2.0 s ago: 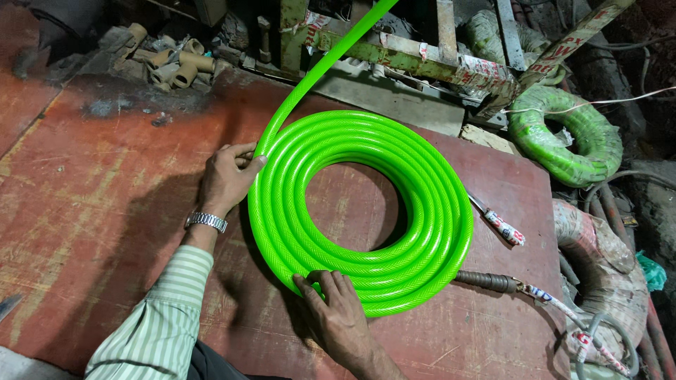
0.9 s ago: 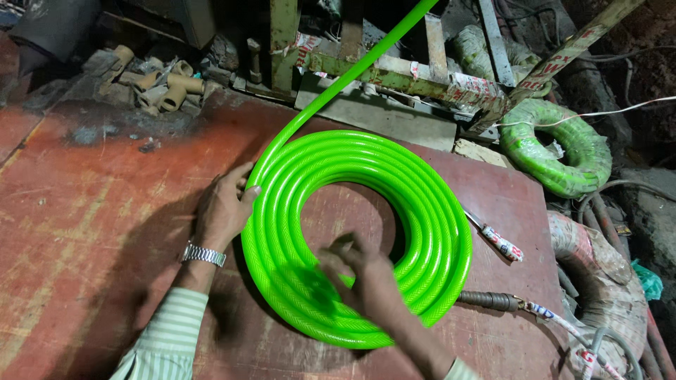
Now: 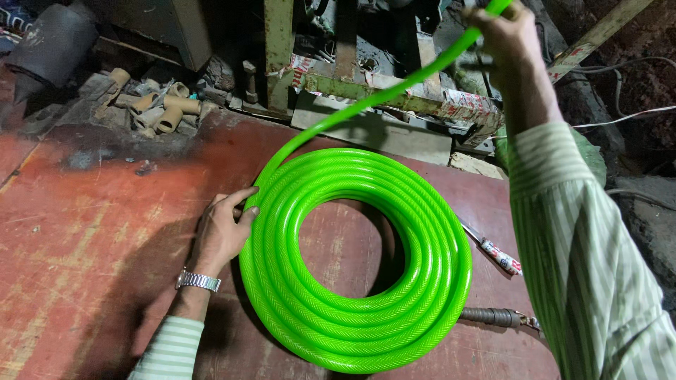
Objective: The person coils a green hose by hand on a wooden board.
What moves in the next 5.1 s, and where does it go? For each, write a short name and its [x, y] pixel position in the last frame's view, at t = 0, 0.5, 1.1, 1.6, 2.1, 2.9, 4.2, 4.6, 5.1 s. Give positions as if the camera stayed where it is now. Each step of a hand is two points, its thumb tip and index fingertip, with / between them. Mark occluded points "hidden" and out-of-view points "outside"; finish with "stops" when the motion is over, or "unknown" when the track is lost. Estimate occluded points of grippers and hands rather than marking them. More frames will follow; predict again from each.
right hand: [467, 12]/[480, 11] [533, 72]/[539, 68] [584, 123]/[594, 115] [543, 159]/[555, 148] [495, 178]/[507, 163] [464, 204]/[471, 192] [450, 233]/[456, 223] [448, 238]/[452, 225] [449, 245]/[448, 229]

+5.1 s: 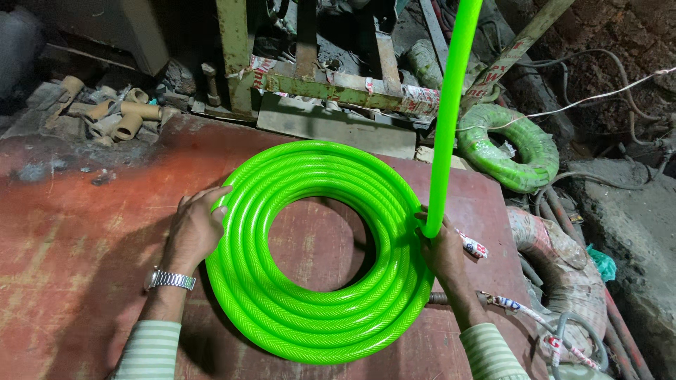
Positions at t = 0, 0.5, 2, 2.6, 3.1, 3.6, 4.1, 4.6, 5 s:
bright green braided hose: [321, 183] [322, 183] [335, 187] [331, 184] [333, 185] [328, 182] [326, 182] [332, 184] [332, 183]
left hand: [224, 211]/[233, 189] [274, 202]/[276, 183] [377, 240]/[386, 249] [328, 258]/[330, 246] [315, 269]/[325, 264] [307, 269]/[309, 255] [305, 275]/[304, 260] [294, 267]/[303, 265] [261, 252]/[270, 247]
right hand: [417, 231]/[415, 216] [418, 243]/[415, 214] [404, 233]/[425, 217] [418, 221]/[426, 207] [421, 218]/[432, 202] [413, 225]/[426, 209] [406, 233]/[424, 217] [338, 324]/[333, 286] [356, 311]/[344, 300]

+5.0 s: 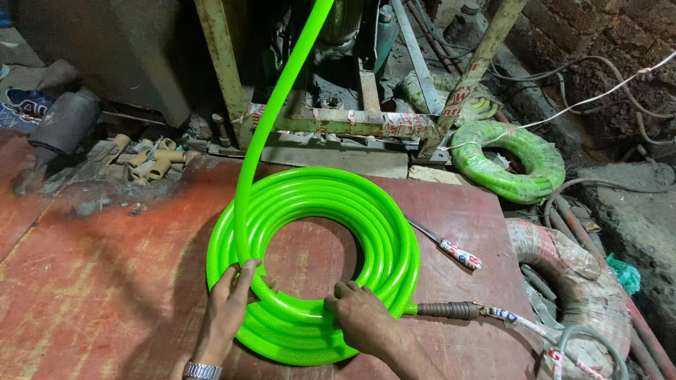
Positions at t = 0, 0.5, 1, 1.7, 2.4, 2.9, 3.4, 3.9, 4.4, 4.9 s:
left hand: [248, 263]/[260, 260] [258, 284]/[254, 277] [247, 288]/[241, 283] [247, 290]/[239, 297] [244, 303]/[222, 282] [236, 265]/[217, 243] [239, 229]/[250, 209] [238, 237]/[241, 216] [235, 244]/[246, 229] [237, 240]/[246, 226]
right hand: [342, 320]/[331, 310] [349, 340]/[344, 317] [346, 335]/[340, 316] [353, 342]/[347, 329] [305, 351]/[303, 337] [306, 354]/[304, 341] [246, 333]/[252, 310] [248, 329]/[248, 309] [312, 202]/[317, 187] [352, 19]/outside

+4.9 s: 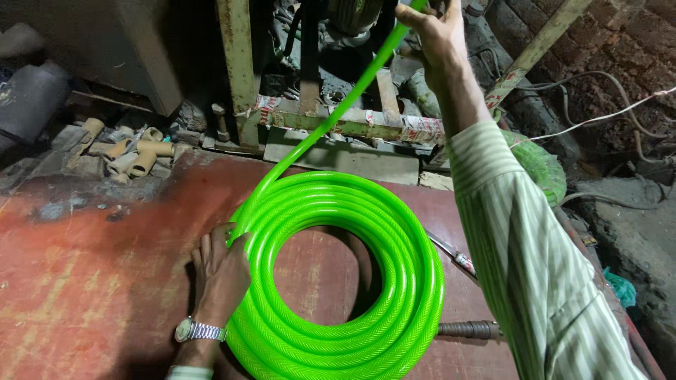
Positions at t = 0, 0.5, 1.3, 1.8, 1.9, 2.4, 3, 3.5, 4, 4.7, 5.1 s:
left hand: [242, 255]/[252, 238] [238, 259]/[253, 229] [244, 257]/[254, 232] [243, 256]/[253, 233] [243, 256]/[252, 233] [242, 255]/[251, 235] [242, 250]/[248, 233] [242, 247]/[247, 232] [241, 248]/[247, 230] [234, 227]/[253, 207] [254, 207]/[277, 202]
right hand: [398, 11]/outside [442, 83]/[450, 77] [496, 143]/[501, 135] [493, 171]/[498, 165] [503, 177]/[508, 171] [464, 200]/[467, 192] [433, 228]/[442, 220] [418, 241]/[427, 230] [415, 253]/[423, 239] [413, 266]/[422, 252] [409, 271]/[414, 258]

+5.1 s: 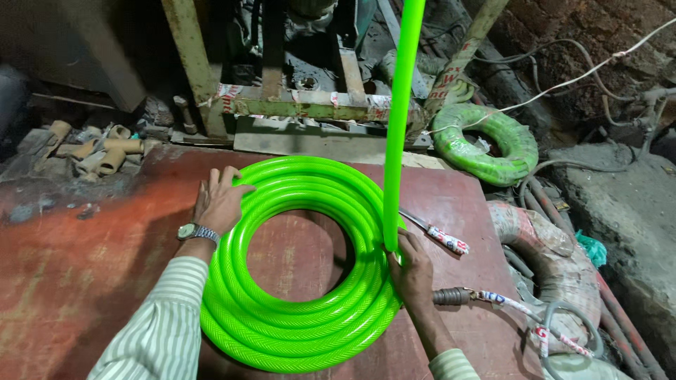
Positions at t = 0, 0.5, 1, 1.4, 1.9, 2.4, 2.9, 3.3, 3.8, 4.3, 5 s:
left hand: [230, 199]/[253, 193] [230, 195]/[249, 186] [319, 84]/[340, 78] [281, 120]/[280, 107] [234, 146]/[235, 133] [242, 176]/[243, 163] [233, 193]/[236, 181] [238, 209]/[244, 201] [232, 231]/[231, 216] [236, 255]/[238, 244] [238, 277]/[235, 259]
right hand: [384, 249]/[388, 236] [388, 255]/[382, 236] [395, 261]/[384, 237] [388, 261]/[379, 240] [376, 260]/[367, 239] [382, 262]/[373, 243] [385, 266]/[376, 241] [337, 306]/[330, 278] [327, 313]/[307, 292] [338, 326]/[321, 310] [336, 334]/[331, 331]

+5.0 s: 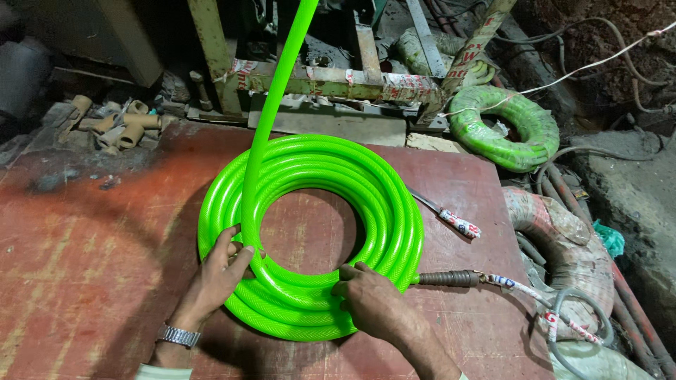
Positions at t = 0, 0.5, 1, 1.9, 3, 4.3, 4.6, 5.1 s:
left hand: [250, 248]/[247, 231] [238, 200]/[221, 174] [238, 205]/[230, 185] [240, 215]/[229, 194] [238, 219]/[244, 192] [238, 219]/[246, 201] stops
right hand: [343, 306]/[339, 304] [328, 314]/[333, 303] [294, 311]/[292, 295] [271, 303]/[267, 285] outside [415, 125]/[424, 113] [403, 140]/[413, 130] [397, 159]/[407, 153]

